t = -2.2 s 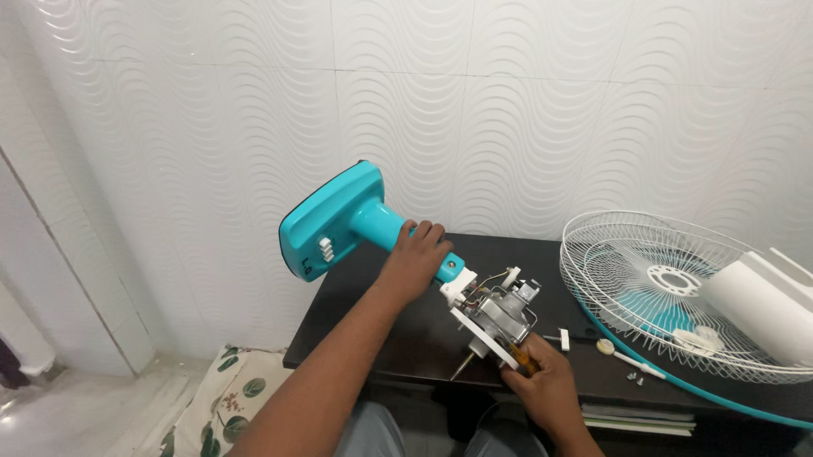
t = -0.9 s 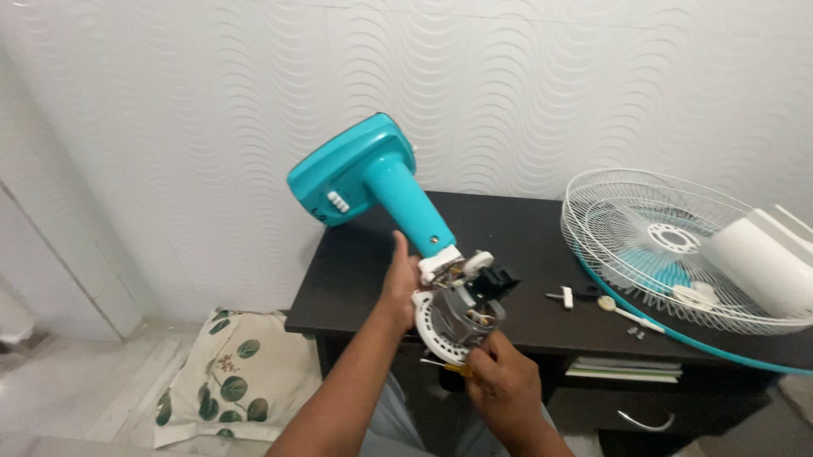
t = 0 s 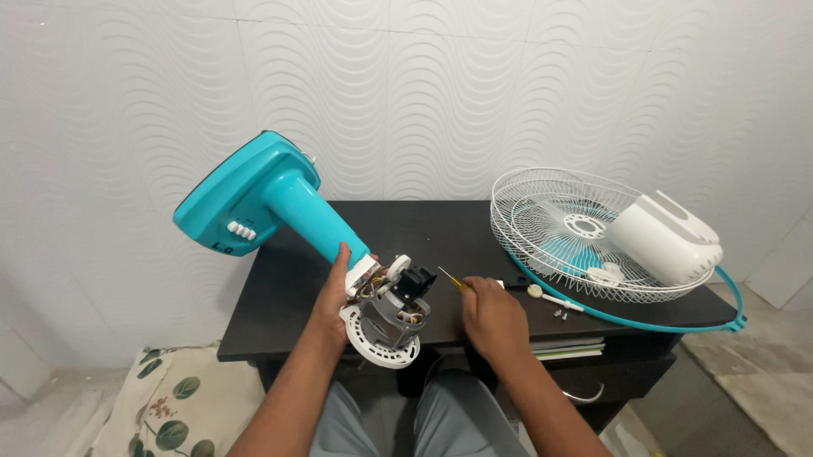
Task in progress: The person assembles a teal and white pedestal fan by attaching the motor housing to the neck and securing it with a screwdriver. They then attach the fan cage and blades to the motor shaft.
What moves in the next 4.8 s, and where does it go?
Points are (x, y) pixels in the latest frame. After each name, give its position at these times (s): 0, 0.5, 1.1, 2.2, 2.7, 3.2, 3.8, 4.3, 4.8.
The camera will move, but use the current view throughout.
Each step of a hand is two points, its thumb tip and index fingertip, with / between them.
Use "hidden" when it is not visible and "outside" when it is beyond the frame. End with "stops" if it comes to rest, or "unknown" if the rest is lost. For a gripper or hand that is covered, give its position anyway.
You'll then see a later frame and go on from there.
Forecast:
white plastic motor housing: (663, 239) (663, 239) (663, 239) (658, 234) (679, 191) (502, 287) (410, 274) (392, 297) (386, 300)
right hand: (465, 288)/(465, 278) (436, 290)/(447, 282) (436, 291)/(446, 272) (652, 265)/(719, 230) (677, 226)/(726, 208) (541, 299)/(574, 260) (429, 242)/(471, 204) (416, 265)/(441, 233) (410, 275)/(436, 229)

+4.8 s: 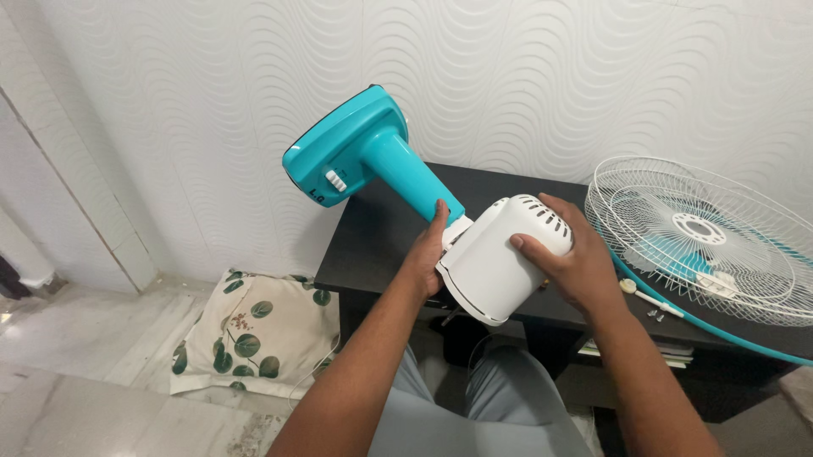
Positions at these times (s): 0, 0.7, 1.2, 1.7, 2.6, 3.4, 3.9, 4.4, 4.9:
teal fan stand with motor: (406, 174) (407, 175) (412, 174) (399, 177) (370, 204) (367, 219) (359, 227) stops
white plastic motor housing: (503, 256) (499, 258) (492, 259) (495, 254) (499, 235) (496, 232) (497, 232) (488, 237) (485, 239)
left hand: (439, 202)/(464, 217) (438, 204)/(463, 219) (439, 201)/(464, 219) (431, 203)/(455, 213) (430, 210)/(442, 227) (435, 223)/(412, 258) (454, 296)/(457, 215) (447, 299)/(459, 208) (445, 302)/(453, 213)
right hand: (512, 242)/(543, 201) (510, 235)/(533, 199) (500, 229)/(534, 202) (475, 322)/(575, 235) (511, 270)/(526, 248) (505, 263)/(518, 244) (505, 265)/(513, 249) (485, 306)/(516, 256) (502, 270)/(524, 223)

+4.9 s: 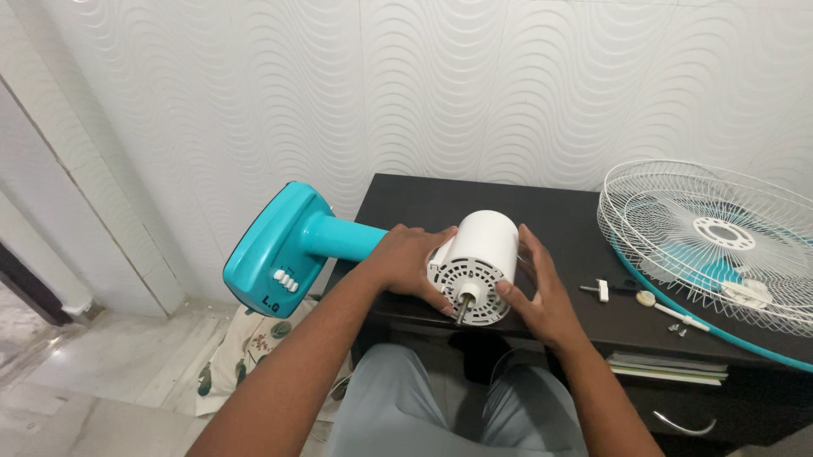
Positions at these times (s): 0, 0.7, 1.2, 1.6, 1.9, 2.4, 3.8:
teal fan stand with motor: (356, 242) (350, 242) (349, 242) (353, 244) (344, 252) (332, 270) (341, 299)
white plastic motor housing: (480, 253) (478, 252) (479, 252) (480, 253) (479, 254) (479, 249) (482, 269)
left hand: (444, 317)/(452, 226) (448, 315)/(450, 226) (450, 312)/(448, 230) (452, 312)/(449, 230) (454, 310)/(444, 237) (464, 274)/(427, 254) (476, 265)/(456, 270)
right hand: (500, 283)/(525, 233) (482, 290)/(498, 230) (485, 290)/(502, 225) (487, 288)/(502, 225) (505, 282)/(506, 225) (502, 283)/(514, 233) (514, 241)/(510, 225)

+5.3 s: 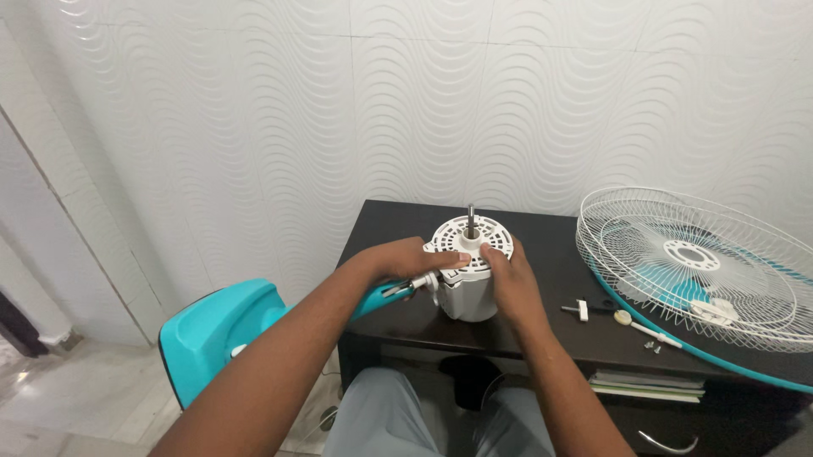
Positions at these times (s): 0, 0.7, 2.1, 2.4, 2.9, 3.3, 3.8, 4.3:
teal fan stand with motor: (338, 308) (333, 308) (341, 320) (348, 321) (350, 313) (357, 306) (359, 305) (367, 338)
left hand: (465, 261)/(439, 286) (463, 258)/(435, 283) (465, 260)/(441, 279) (464, 254)/(444, 275) (472, 254)/(446, 269) (476, 244)/(446, 265) (481, 243)/(450, 257) (435, 226)/(437, 281)
right hand: (493, 245)/(495, 234) (445, 286)/(502, 233) (449, 272)/(517, 248) (452, 263)/(511, 241) (472, 274)/(525, 242) (483, 244)/(504, 231) (489, 245)/(505, 227) (491, 246)/(502, 226)

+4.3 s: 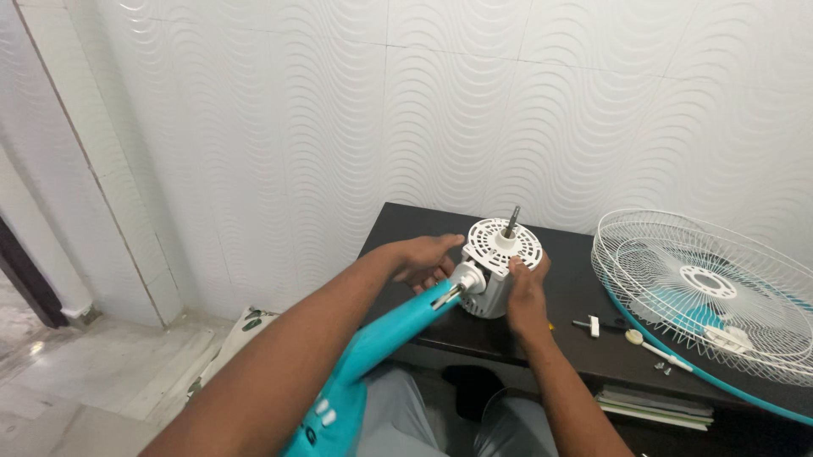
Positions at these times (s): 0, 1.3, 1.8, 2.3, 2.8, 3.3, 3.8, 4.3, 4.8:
teal fan stand with motor: (387, 336) (420, 359) (418, 364) (411, 353) (411, 354) (415, 356) (413, 358) (412, 355) (379, 307)
left hand: (464, 235)/(459, 289) (463, 246)/(478, 290) (457, 262)/(467, 310) (458, 328)/(439, 292) (457, 329)/(440, 298) (400, 363)/(388, 351) (323, 345)/(365, 361) (296, 350)/(351, 365) (255, 255)/(289, 272)
right hand: (518, 259)/(529, 242) (518, 258)/(520, 238) (517, 257)/(525, 237) (513, 261)/(526, 241) (514, 260)/(529, 242) (515, 261)/(528, 242) (515, 257)/(526, 241) (526, 253)/(555, 237) (486, 260)/(522, 228)

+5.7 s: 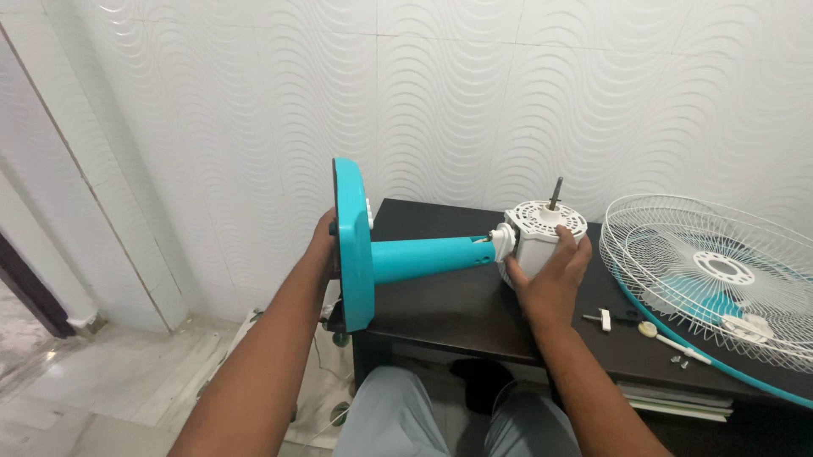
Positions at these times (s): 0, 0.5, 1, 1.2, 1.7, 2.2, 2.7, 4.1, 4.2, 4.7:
left hand: (350, 210)/(361, 218) (348, 218)/(359, 221) (334, 151)/(317, 156) (352, 148)/(341, 159) (497, 263)/(478, 235) (477, 275)/(474, 247) stops

